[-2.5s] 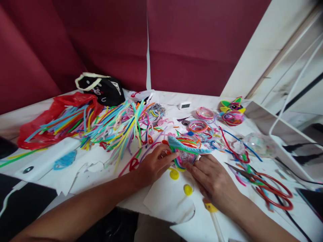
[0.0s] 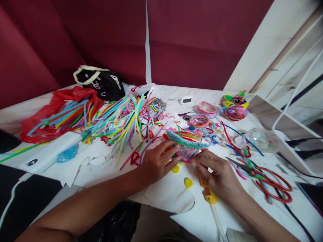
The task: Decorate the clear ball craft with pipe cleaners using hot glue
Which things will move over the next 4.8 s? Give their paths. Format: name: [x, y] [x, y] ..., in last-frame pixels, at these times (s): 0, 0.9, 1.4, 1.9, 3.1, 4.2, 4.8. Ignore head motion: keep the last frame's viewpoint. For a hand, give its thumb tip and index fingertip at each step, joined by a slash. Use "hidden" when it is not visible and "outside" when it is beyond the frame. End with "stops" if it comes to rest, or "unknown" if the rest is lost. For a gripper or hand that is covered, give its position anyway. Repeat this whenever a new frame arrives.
clear ball craft with blue pipe cleaner ears: [186, 145] [185, 144] [185, 145] [188, 148] [183, 140] [184, 139] [185, 130]
short pink pipe cleaner piece: [186, 161] [187, 158] [188, 159] [189, 163] [182, 152] [184, 152] [186, 144]
left hand: [179, 157]/[180, 148] [178, 157]/[179, 148] [178, 158]/[179, 149] [173, 158]/[181, 151] [171, 147]/[172, 142] [176, 145]/[171, 144] [176, 136]/[167, 132]
right hand: [197, 162]/[188, 166] [195, 156]/[197, 152] [195, 160]/[194, 155] [195, 160]/[200, 159] [191, 145]/[195, 149] [193, 145]/[196, 152] [193, 137]/[196, 146]

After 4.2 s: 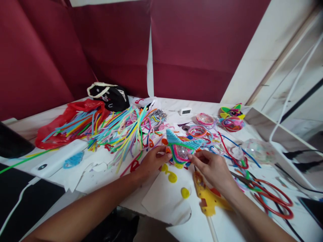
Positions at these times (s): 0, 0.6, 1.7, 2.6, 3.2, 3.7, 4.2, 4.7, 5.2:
clear ball craft with blue pipe cleaner ears: [182, 148] [182, 140] [185, 124] [187, 129] [184, 128] [184, 127] [181, 126] [181, 126] [183, 127]
yellow hot glue gun: [209, 198] [209, 198] [209, 198] [209, 198] [209, 198] [209, 198] [209, 198] [208, 194] [215, 189]
short pink pipe cleaner piece: [182, 161] [182, 153] [185, 135] [186, 140] [184, 138] [185, 137] [183, 135] [183, 134] [184, 137]
left hand: [173, 154]/[170, 153] [172, 145]/[165, 142] [177, 128]/[172, 125] [181, 128]/[174, 127] [179, 126]/[176, 124] [181, 127]/[178, 126] [177, 125]/[175, 125] stops
right hand: [189, 154]/[194, 161] [187, 146]/[192, 155] [191, 129]/[194, 138] [191, 134]/[195, 141] [195, 134]/[196, 136] [193, 138]/[188, 138] [219, 173]/[210, 168] [225, 205]/[207, 187] [231, 197]/[216, 180]

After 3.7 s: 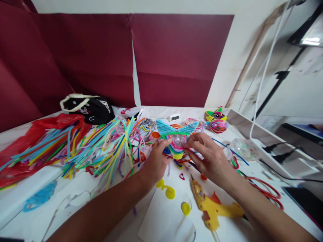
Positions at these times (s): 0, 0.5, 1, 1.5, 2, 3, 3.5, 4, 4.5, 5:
clear ball craft with blue pipe cleaner ears: [178, 138] [174, 136] [174, 136] [176, 137] [180, 140] [177, 138] [175, 135] [181, 144] [181, 143] [176, 143]
yellow hot glue gun: [211, 206] [211, 206] [210, 206] [218, 202] [210, 181] [209, 185] [200, 202] [197, 196] stops
short pink pipe cleaner piece: [179, 149] [177, 146] [177, 145] [178, 148] [179, 152] [179, 150] [177, 145] [182, 154] [180, 152] [202, 169]
left hand: [175, 138]/[170, 136] [170, 137]/[168, 136] [170, 137]/[168, 136] [170, 139]/[167, 136] [176, 143]/[169, 139] [170, 140]/[168, 139] [167, 137]/[165, 135] [175, 144]/[171, 142] [176, 146]/[170, 143] [170, 144]/[168, 142]
right hand: [188, 149]/[183, 149] [218, 181]/[208, 178] [227, 213]/[207, 197] [233, 205]/[216, 189] [217, 195]/[207, 170] [217, 206]/[206, 179] [215, 208]/[195, 193] [192, 161]/[188, 158] [188, 156]/[189, 161] [207, 168]/[207, 173]

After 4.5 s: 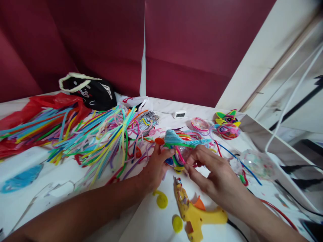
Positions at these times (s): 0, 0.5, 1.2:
clear ball craft with blue pipe cleaner ears: [184, 147] [178, 145] [177, 144]
short pink pipe cleaner piece: [182, 158] [205, 183] hidden
left hand: [177, 150]/[170, 144] [171, 146]/[168, 142] [169, 144]/[169, 139]
right hand: [191, 165]/[191, 172] [212, 183]/[211, 189] [213, 218]/[196, 201]

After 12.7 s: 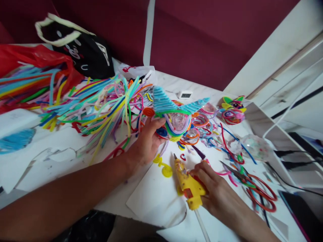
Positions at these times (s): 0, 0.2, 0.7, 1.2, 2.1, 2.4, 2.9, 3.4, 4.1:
clear ball craft with blue pipe cleaner ears: [176, 117] [178, 118] [181, 122] [180, 122] [184, 128] [183, 127] [182, 127] [182, 127] [178, 126]
short pink pipe cleaner piece: [232, 179] [232, 179] [219, 172] [218, 170] [193, 137] [182, 132] [180, 133] [178, 135] [173, 136]
left hand: [166, 118]/[164, 116] [167, 119]/[165, 117] [170, 122]/[167, 119] [169, 122]/[169, 118] [174, 130]/[170, 119] [174, 130]/[170, 122] [174, 130]/[172, 118] [176, 130]/[170, 118] [174, 131]/[167, 120]
right hand: [194, 187]/[188, 179] [195, 189]/[189, 177] [211, 169]/[205, 168] [215, 168]/[213, 171] [205, 152]/[196, 142] [194, 147]/[184, 142] [193, 148]/[182, 143] [191, 145]/[179, 140] [184, 146]/[173, 140]

